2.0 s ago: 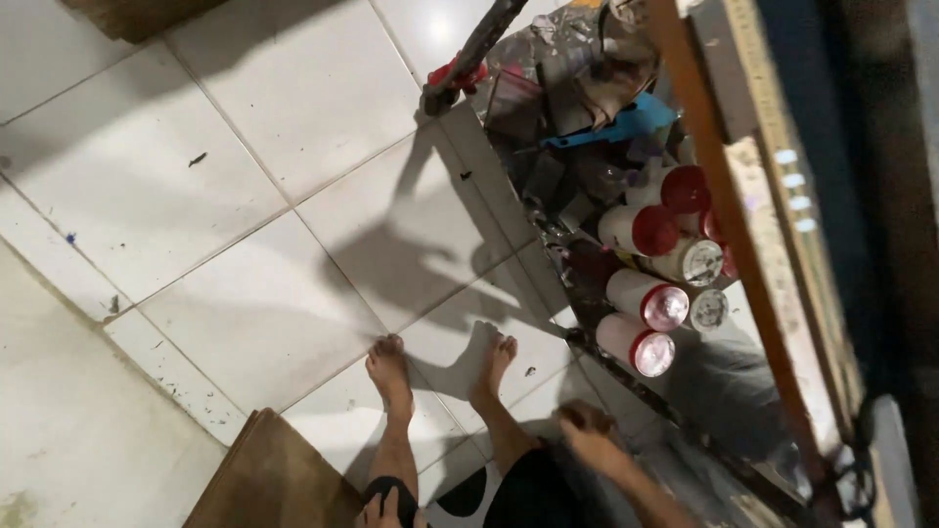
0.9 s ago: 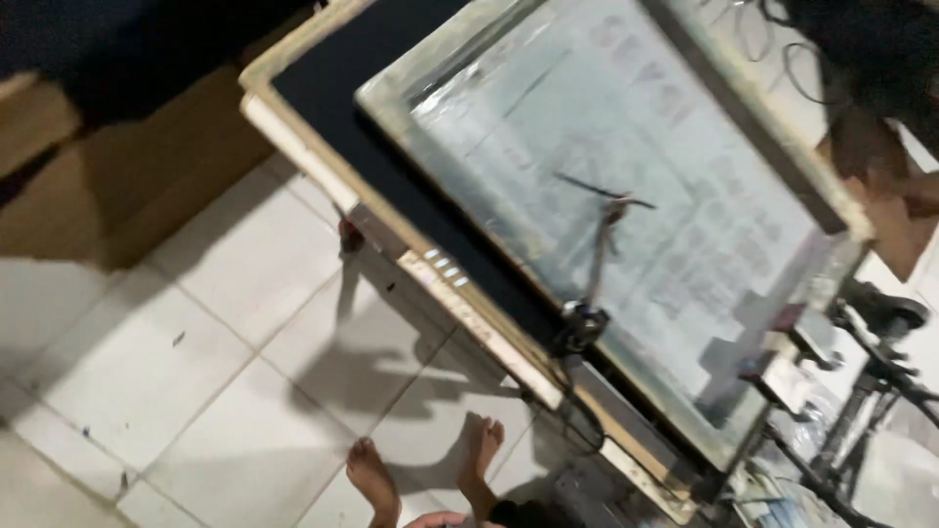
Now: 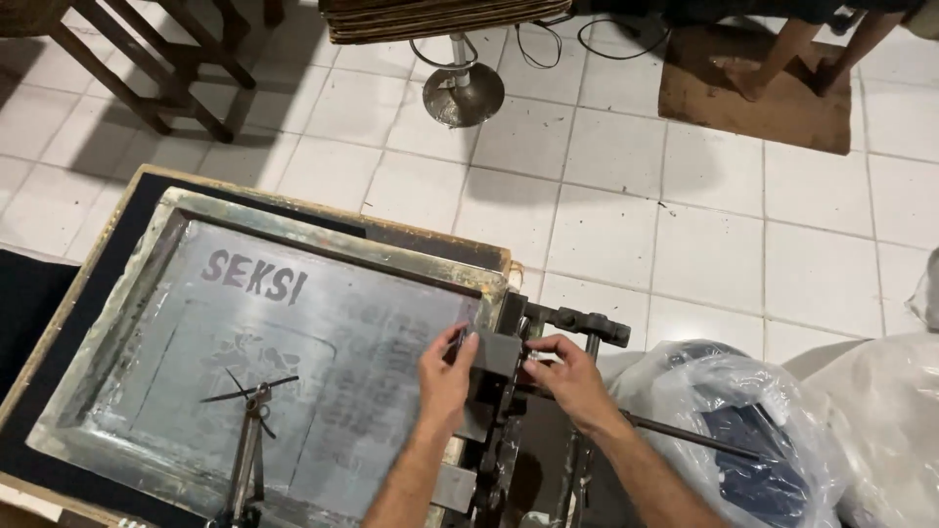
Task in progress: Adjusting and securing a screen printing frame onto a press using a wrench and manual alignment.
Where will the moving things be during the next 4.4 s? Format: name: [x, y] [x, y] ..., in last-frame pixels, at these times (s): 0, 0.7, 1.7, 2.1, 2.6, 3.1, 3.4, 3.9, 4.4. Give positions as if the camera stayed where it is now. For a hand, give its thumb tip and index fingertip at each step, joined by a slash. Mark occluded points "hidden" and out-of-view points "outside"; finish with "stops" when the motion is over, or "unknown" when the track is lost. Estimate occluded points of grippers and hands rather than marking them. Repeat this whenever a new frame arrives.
gray metal screw clamp: [497, 355] [503, 319] [502, 321] [498, 320] [499, 316] stops
left hand: [475, 337]/[468, 323] [482, 305]/[467, 295] [480, 316]/[472, 305] [479, 319]/[468, 312] [481, 313]/[472, 307] stops
right hand: [524, 368]/[526, 352] [538, 321]/[531, 328] [530, 336]/[536, 321] [529, 325]/[536, 310] [536, 310]/[533, 316] [531, 321]/[531, 320] [532, 325]/[534, 315] [537, 319]/[533, 321] [528, 327]/[535, 316]

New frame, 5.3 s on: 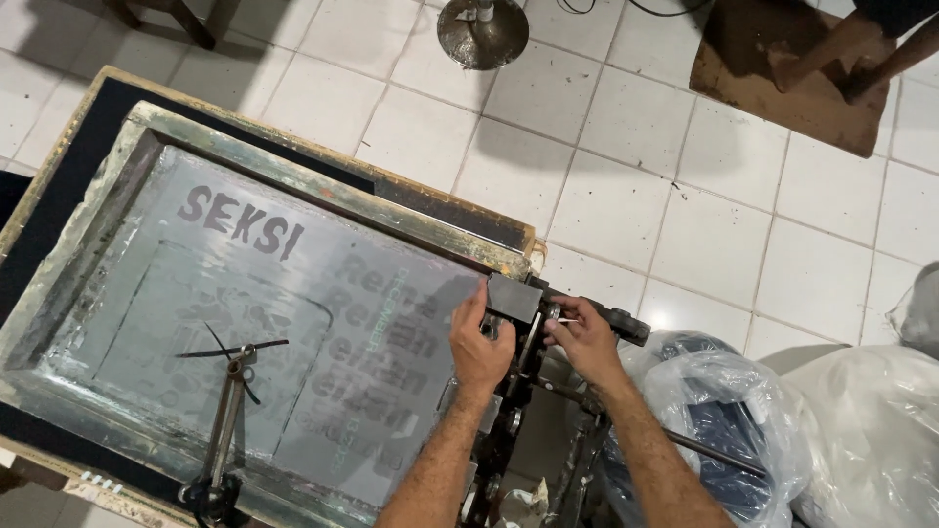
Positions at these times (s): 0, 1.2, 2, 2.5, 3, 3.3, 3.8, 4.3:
gray metal screw clamp: [514, 298] [517, 296] [517, 299] [516, 298] [519, 298] [518, 300] [534, 298] [535, 301]
left hand: [498, 322]/[482, 282] [516, 325]/[482, 279] [517, 324]/[482, 279] [516, 323]/[483, 280] [518, 328]/[486, 281] [511, 331]/[483, 281] [131, 379]/[83, 373] [225, 197]/[177, 166]
right hand: [547, 323]/[556, 302] [558, 293]/[548, 315] [558, 282]/[551, 320] [555, 288]/[547, 323] [552, 293]/[554, 325] [555, 300]/[550, 317] [569, 287]/[566, 317] [569, 287]/[566, 311]

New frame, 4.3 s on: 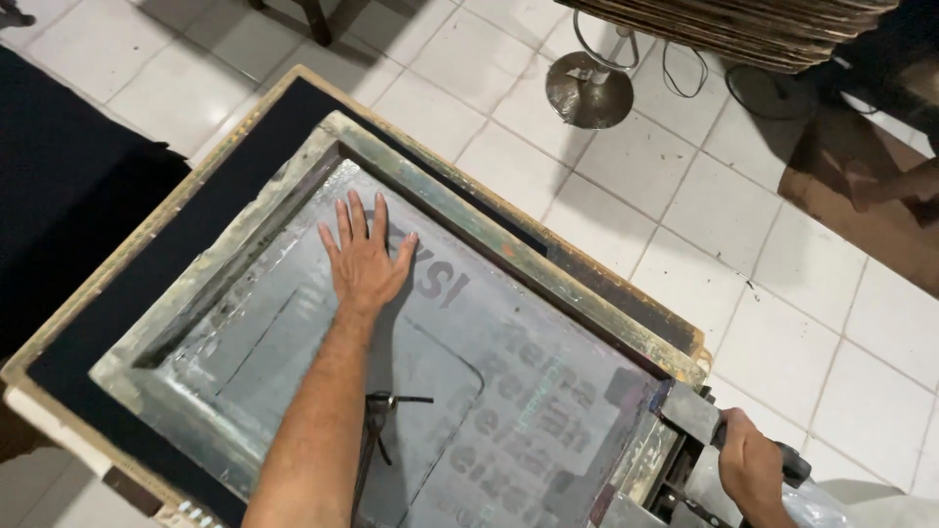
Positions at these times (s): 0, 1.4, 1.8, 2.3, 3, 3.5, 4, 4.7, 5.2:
left hand: [411, 237]/[372, 194] [612, 413]/[604, 354] [458, 393]/[443, 359] [238, 426]/[167, 437] [233, 429]/[161, 448] [230, 423]/[163, 441] [229, 424]/[168, 442] [225, 423]/[168, 438] [230, 424]/[175, 438]
right hand: [740, 412]/[721, 432] [723, 409]/[712, 439] [735, 404]/[711, 442] [730, 408]/[729, 440] outside [674, 514]/outside outside outside outside

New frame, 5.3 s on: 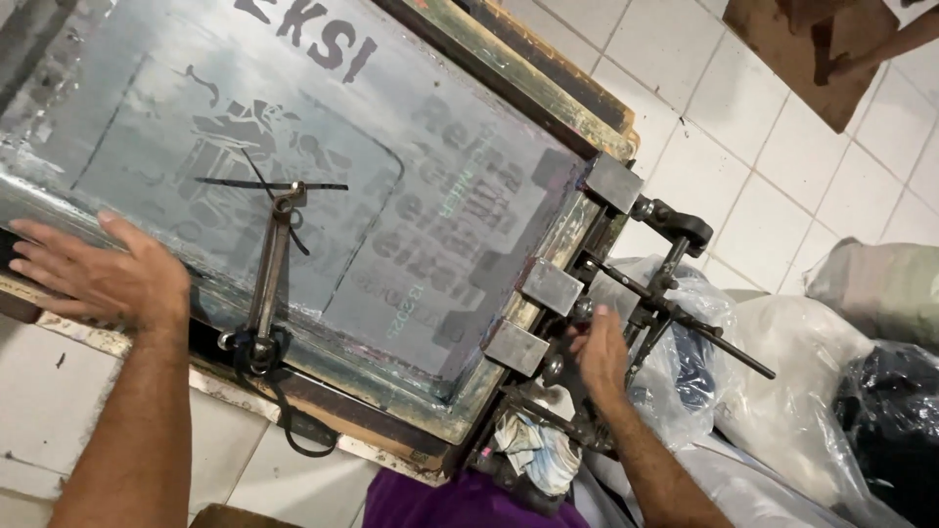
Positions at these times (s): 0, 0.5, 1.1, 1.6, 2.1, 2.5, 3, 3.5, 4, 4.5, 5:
left hand: [95, 216]/[12, 231] [99, 212]/[12, 223] [99, 213]/[14, 224] [103, 210]/[14, 220] [107, 212]/[18, 214] [105, 213]/[21, 213] [108, 211]/[30, 215] [102, 214]/[18, 224] [110, 212]/[28, 217] [100, 214]/[17, 225] [101, 212]/[20, 220]
right hand: [595, 311]/[583, 306] [595, 283]/[587, 309] [598, 267]/[592, 286] [657, 180]/[650, 214] [660, 175]/[654, 217] [666, 181]/[656, 217] [660, 190]/[662, 210] [665, 174]/[658, 215] [661, 184]/[659, 204] [644, 268]/[631, 269] [598, 279]/[589, 313]

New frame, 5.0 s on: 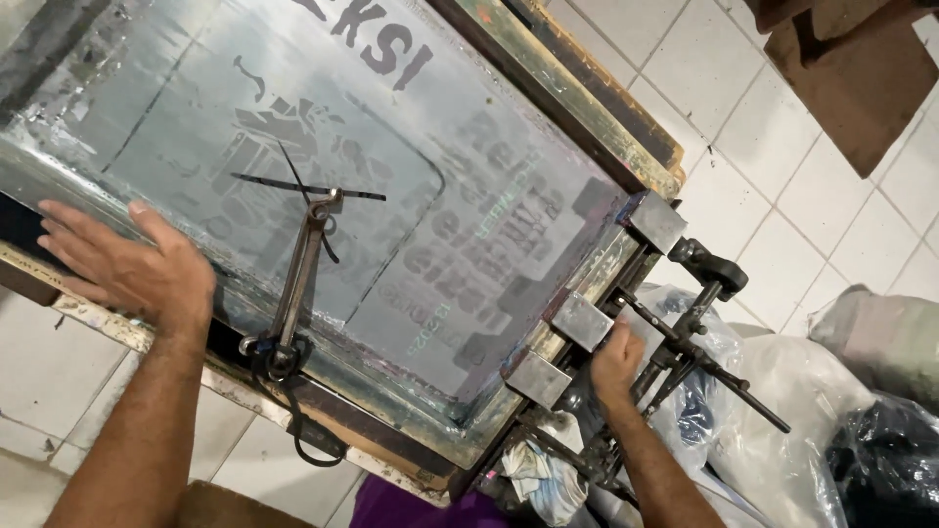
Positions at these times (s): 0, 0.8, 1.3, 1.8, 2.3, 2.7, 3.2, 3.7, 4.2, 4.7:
steel ring wrench on a cord: [299, 276] [299, 276] [299, 276] [299, 276] [299, 276] [299, 276] [299, 269] [461, 412] outside outside
dark offset ring wrench on a cord: hidden hidden hidden hidden hidden hidden hidden [475, 441] [742, 493] [667, 477]
left hand: [129, 206]/[46, 210] [134, 206]/[40, 208] [141, 207]/[47, 205] [133, 204]/[43, 208] [133, 200]/[43, 203] [135, 206]/[49, 215] [297, 257]/[259, 262] [465, 458]/[476, 461] outside outside
right hand: [623, 320]/[610, 354] [699, 227]/[689, 266] [690, 230]/[683, 253] [609, 363]/[606, 355] [580, 376]/[567, 412] [573, 364]/[566, 405] [621, 454]/[602, 442] outside/[472, 511] outside/[707, 512] [687, 501]/[672, 498]

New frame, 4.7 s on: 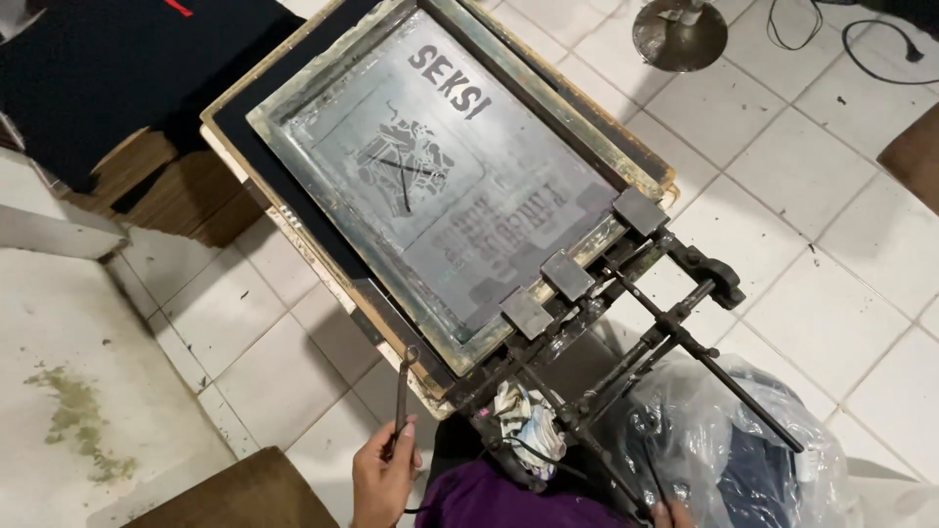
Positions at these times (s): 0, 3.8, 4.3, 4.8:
dark offset ring wrench on a cord: [653, 477] hidden [670, 460] [668, 453]

